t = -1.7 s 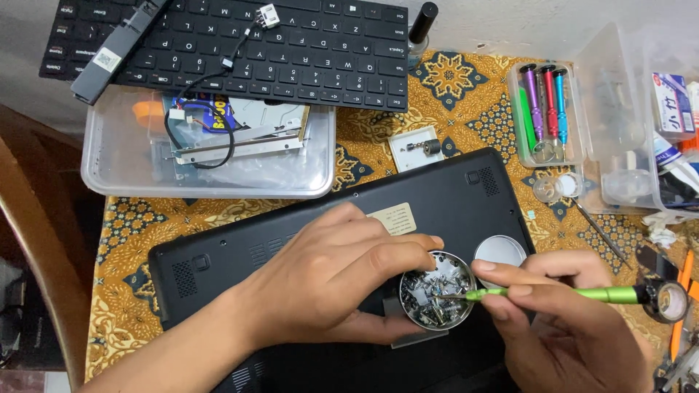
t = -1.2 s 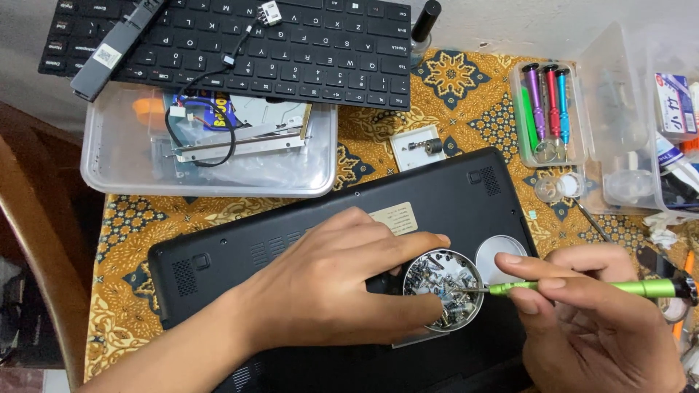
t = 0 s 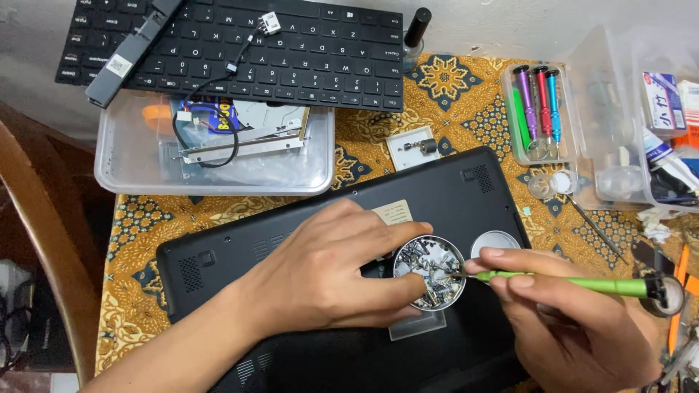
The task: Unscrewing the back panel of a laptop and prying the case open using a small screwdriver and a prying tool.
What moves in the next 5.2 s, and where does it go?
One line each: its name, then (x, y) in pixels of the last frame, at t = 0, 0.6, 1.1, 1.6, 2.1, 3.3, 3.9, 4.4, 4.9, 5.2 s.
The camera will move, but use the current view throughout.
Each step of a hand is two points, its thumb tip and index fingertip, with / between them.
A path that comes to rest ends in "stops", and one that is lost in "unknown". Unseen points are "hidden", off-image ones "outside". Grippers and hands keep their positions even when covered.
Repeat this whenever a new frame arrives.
green precision screwdriver: (573, 283) (586, 275) (586, 272) (533, 248) (502, 227) (509, 289) outside outside outside outside
round metal tin of screws: (429, 273) (433, 280) (437, 286) (426, 263) (409, 244) stops
left hand: (421, 302)/(407, 284) (424, 310)/(412, 273) (423, 312)/(409, 271) (417, 297)/(413, 239) (394, 275)/(415, 218) (414, 257)/(422, 240) outside/(474, 345) outside outside outside
right hand: (496, 283)/(512, 282) (509, 270)/(523, 275) (519, 276)/(539, 271) (519, 232)/(523, 239) (467, 227)/(477, 222) (480, 295)/(543, 271) (551, 374)/outside outside outside outside

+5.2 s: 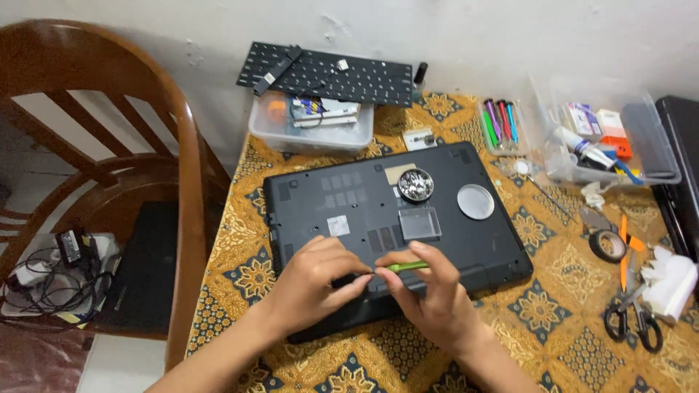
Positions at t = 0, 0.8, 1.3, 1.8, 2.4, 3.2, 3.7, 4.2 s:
green precision screwdriver: (405, 266) (378, 257) (330, 312) (327, 334) (328, 357) hidden hidden hidden
left hand: (371, 279)/(368, 274) (352, 282)/(352, 273) (328, 326)/(328, 322) (330, 333)/(322, 330) (317, 332)/(322, 328) (325, 317)/(324, 328) (330, 316)/(327, 322) (324, 317)/(323, 340)
right hand: (385, 276)/(411, 250) (364, 278)/(386, 239) (343, 322)/(329, 294) (332, 349)/(313, 343) (323, 375)/(307, 377) (340, 359)/(323, 340) unknown

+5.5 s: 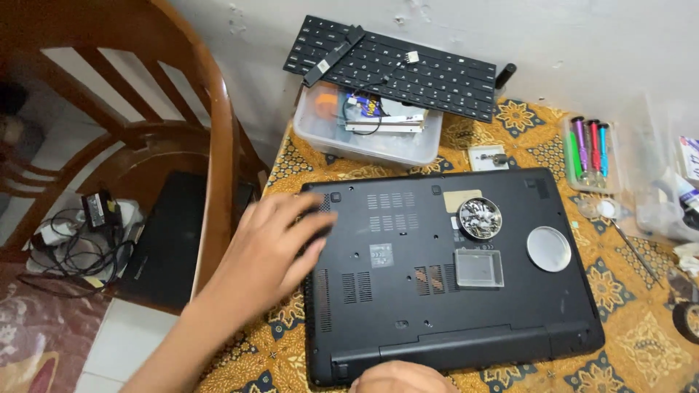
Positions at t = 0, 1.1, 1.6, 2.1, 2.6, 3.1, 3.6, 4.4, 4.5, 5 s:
left hand: (322, 246)/(332, 221) (405, 210)/(421, 182) (389, 215)/(421, 182) (324, 267)/(350, 247) (314, 266)/(355, 256) (360, 284)/(409, 285) (396, 262)/(437, 263) (411, 230)/(433, 231) (393, 228)/(435, 228) (380, 228)/(425, 209)

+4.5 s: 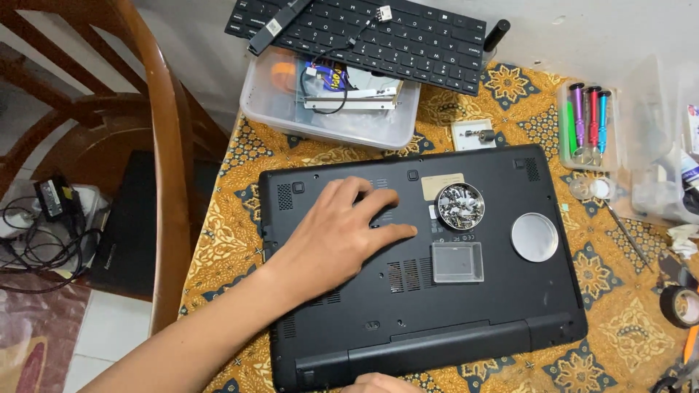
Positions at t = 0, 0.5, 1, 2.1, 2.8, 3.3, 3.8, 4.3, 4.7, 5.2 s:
left hand: (365, 225)/(410, 225) (350, 224)/(399, 204) (348, 219)/(394, 200) (355, 220)/(395, 201) (351, 221)/(396, 203) stops
right hand: (358, 386)/(334, 392) outside outside outside outside outside outside outside outside outside

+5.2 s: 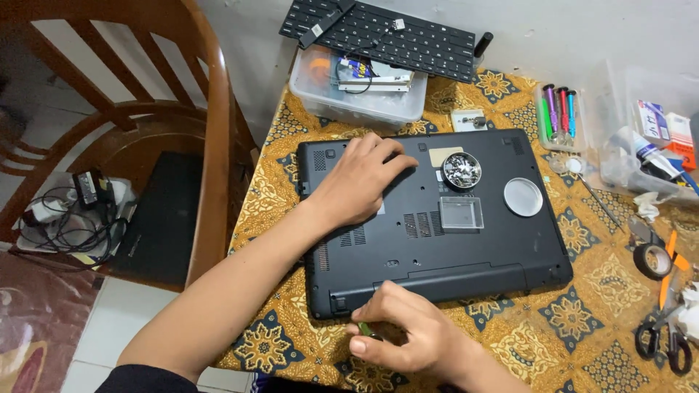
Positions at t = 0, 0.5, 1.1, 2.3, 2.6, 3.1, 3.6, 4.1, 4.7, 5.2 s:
green precision screwdriver: (366, 330) (365, 327) (363, 324) (362, 317) (361, 318) (367, 317) (363, 310) (376, 310) stops
right hand: (356, 343)/(363, 324) (371, 329)/(350, 320) (362, 346)/(376, 330) (352, 327)/(358, 327) (354, 324)/(356, 318) (361, 326)/(383, 318) (352, 321)/(373, 304) (359, 316)/(390, 301) stops

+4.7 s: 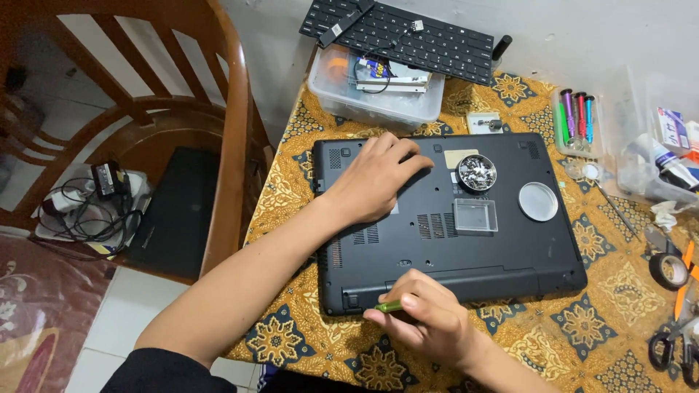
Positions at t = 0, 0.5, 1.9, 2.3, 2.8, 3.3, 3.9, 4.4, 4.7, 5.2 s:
green precision screwdriver: (390, 307) (394, 306) (386, 307) (375, 309) (378, 309) (378, 309) (377, 308) (386, 304) (517, 201) hidden
left hand: (387, 178)/(427, 163) (386, 179)/(427, 164) (388, 179)/(427, 164) (389, 178)/(426, 164) (390, 178)/(427, 164) (389, 179)/(427, 164) (390, 178)/(428, 163) (389, 178)/(427, 163) (394, 171)/(427, 163) (396, 172)/(424, 148)
right hand: (371, 315)/(404, 296) (374, 315)/(408, 297) (369, 316)/(398, 299) (383, 315)/(384, 304) (389, 314)/(389, 301) (387, 315)/(389, 299) (386, 313)/(387, 299) (388, 316)/(399, 292) (500, 224)/(523, 194) (547, 129)/(541, 117)

